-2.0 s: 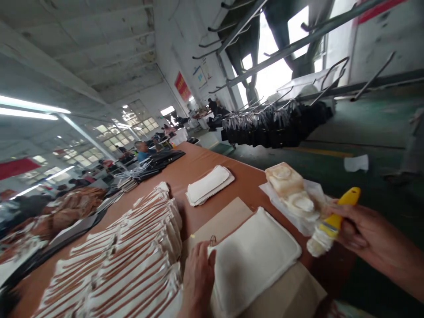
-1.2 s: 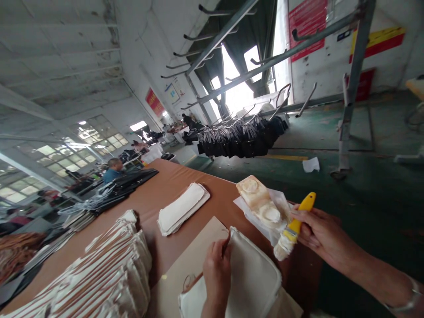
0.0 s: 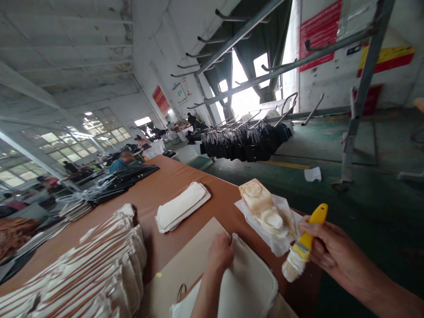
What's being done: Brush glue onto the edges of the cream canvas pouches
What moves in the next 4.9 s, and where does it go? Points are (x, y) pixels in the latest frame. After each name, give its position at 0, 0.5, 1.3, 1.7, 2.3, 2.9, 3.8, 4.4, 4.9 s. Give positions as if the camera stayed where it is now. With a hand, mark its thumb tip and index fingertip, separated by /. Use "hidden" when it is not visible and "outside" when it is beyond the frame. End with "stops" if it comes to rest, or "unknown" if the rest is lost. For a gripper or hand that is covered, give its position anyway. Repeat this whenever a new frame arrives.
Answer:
yellow-handled glue brush: (305, 241) (293, 231) (282, 245) (292, 235) (300, 276) (292, 270) (400, 199) (350, 216) (342, 214)
cream canvas pouch: (237, 284) (243, 285) (262, 316) outside outside outside (243, 295) (248, 299) (262, 292)
left hand: (227, 250)/(230, 246) (238, 249)/(238, 253) (261, 290)/(258, 292) (266, 304)/(261, 309) outside outside (174, 282)/(174, 276) (220, 269)/(219, 270) (241, 289)/(244, 295)
right hand: (302, 222)/(318, 246) (291, 218)/(297, 230) (273, 237)/(277, 247) (286, 224)/(287, 233) (288, 267)/(299, 279) (287, 264)/(297, 278) (408, 178)/(416, 199) (346, 199)/(344, 208) (338, 199)/(337, 209)

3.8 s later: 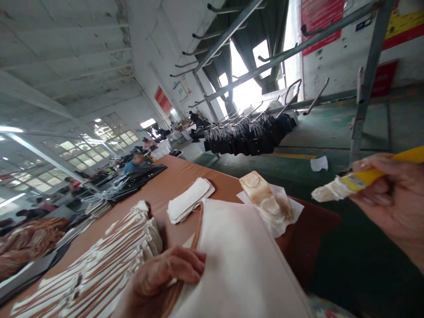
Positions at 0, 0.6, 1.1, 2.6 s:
yellow-handled glue brush: (361, 179) (325, 197) (321, 196) (283, 213)
cream canvas pouch: (238, 265) (247, 272) (257, 265) hidden
left hand: (183, 255)/(183, 251) (223, 250)/(222, 251) (240, 263)/(242, 268) unknown
right hand: (368, 161)/(372, 178) (323, 182)/(321, 190) (318, 183)/(318, 192) (281, 201)/(283, 207)

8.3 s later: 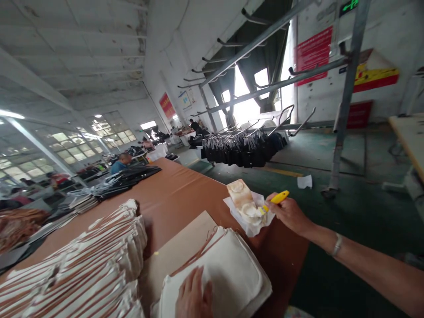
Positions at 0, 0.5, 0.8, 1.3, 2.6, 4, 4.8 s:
yellow-handled glue brush: (272, 202) (254, 202) (261, 212) (268, 199) (235, 216) (261, 204) (228, 210)
cream canvas pouch: (222, 276) (228, 266) (226, 261) (220, 266) (213, 278) (223, 277) (223, 270)
left hand: (204, 284)/(203, 271) (219, 242)/(221, 244) (216, 243)/(219, 247) (217, 246)/(219, 252) (230, 267)/(229, 267) (203, 253)/(203, 263) (223, 246)/(221, 255)
right hand: (267, 204)/(267, 205) (249, 205)/(249, 207) (257, 214)/(255, 216) (263, 200)/(264, 204) (231, 209)/(236, 216) (260, 196)/(268, 204) (223, 207)/(227, 213)

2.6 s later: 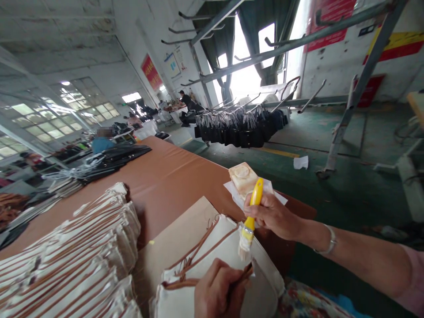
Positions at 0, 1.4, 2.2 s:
yellow-handled glue brush: (251, 217) (282, 200) (239, 207)
cream canvas pouch: (222, 290) (230, 277) (232, 275)
left hand: (244, 279)/(243, 279) (206, 254)/(205, 261) (231, 249)/(228, 257)
right hand: (246, 209)/(252, 217) (281, 189)/(292, 199) (233, 203)/(237, 210)

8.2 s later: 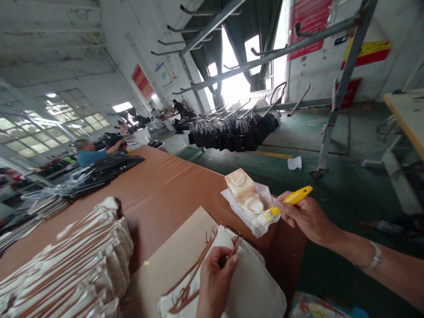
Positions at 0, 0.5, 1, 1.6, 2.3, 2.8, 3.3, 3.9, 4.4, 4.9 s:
yellow-handled glue brush: (282, 207) (296, 205) (293, 207) (278, 218) (240, 248) (242, 252) (241, 237) (245, 255) (292, 181) (310, 179)
cream canvas pouch: (242, 284) (235, 298) (235, 314) outside outside outside outside outside (231, 304) outside
left hand: (238, 256)/(235, 261) (214, 295)/(215, 298) (209, 317)/outside outside (227, 304)/(219, 299) (233, 305)/(231, 299) outside outside (203, 285)/(188, 278) unknown
right hand: (280, 205)/(277, 208) (297, 200)/(293, 203) (291, 202)/(289, 205) (275, 210)/(279, 215) (232, 242)/(239, 250) (231, 252)/(236, 261) (233, 230)/(242, 239) (235, 241)/(245, 248) (291, 167)/(294, 177) (306, 166)/(316, 177)

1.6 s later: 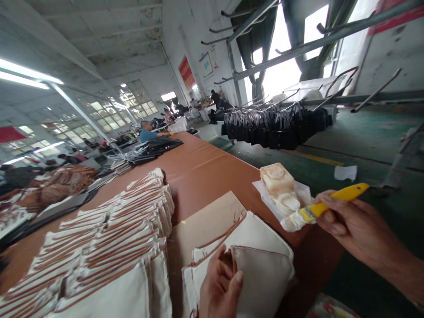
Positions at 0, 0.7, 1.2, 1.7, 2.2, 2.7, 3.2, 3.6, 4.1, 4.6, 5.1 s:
yellow-handled glue brush: (323, 207) (276, 222) (280, 224) (278, 215) (279, 230) (351, 174) (377, 176) (332, 200) (331, 200) (324, 204) (314, 205)
cream canvas pouch: (255, 281) (262, 284) (269, 285) (277, 291) (275, 296) (267, 255) (244, 276) (243, 267) (258, 270) stops
left hand: (239, 271)/(234, 284) (255, 262)/(246, 258) (259, 266)/(256, 263) (273, 279)/(272, 284) (275, 282)/(277, 291) (256, 226)/(242, 220) unknown
right hand: (322, 199)/(324, 206) (270, 215)/(275, 224) (269, 222)/(272, 230) (272, 207)/(278, 217) (271, 216)/(279, 225) (354, 158)/(356, 170) (375, 162)/(388, 175) (329, 187)/(329, 194) (328, 189)/(327, 197) (323, 192)/(322, 199) (314, 193)/(319, 204)

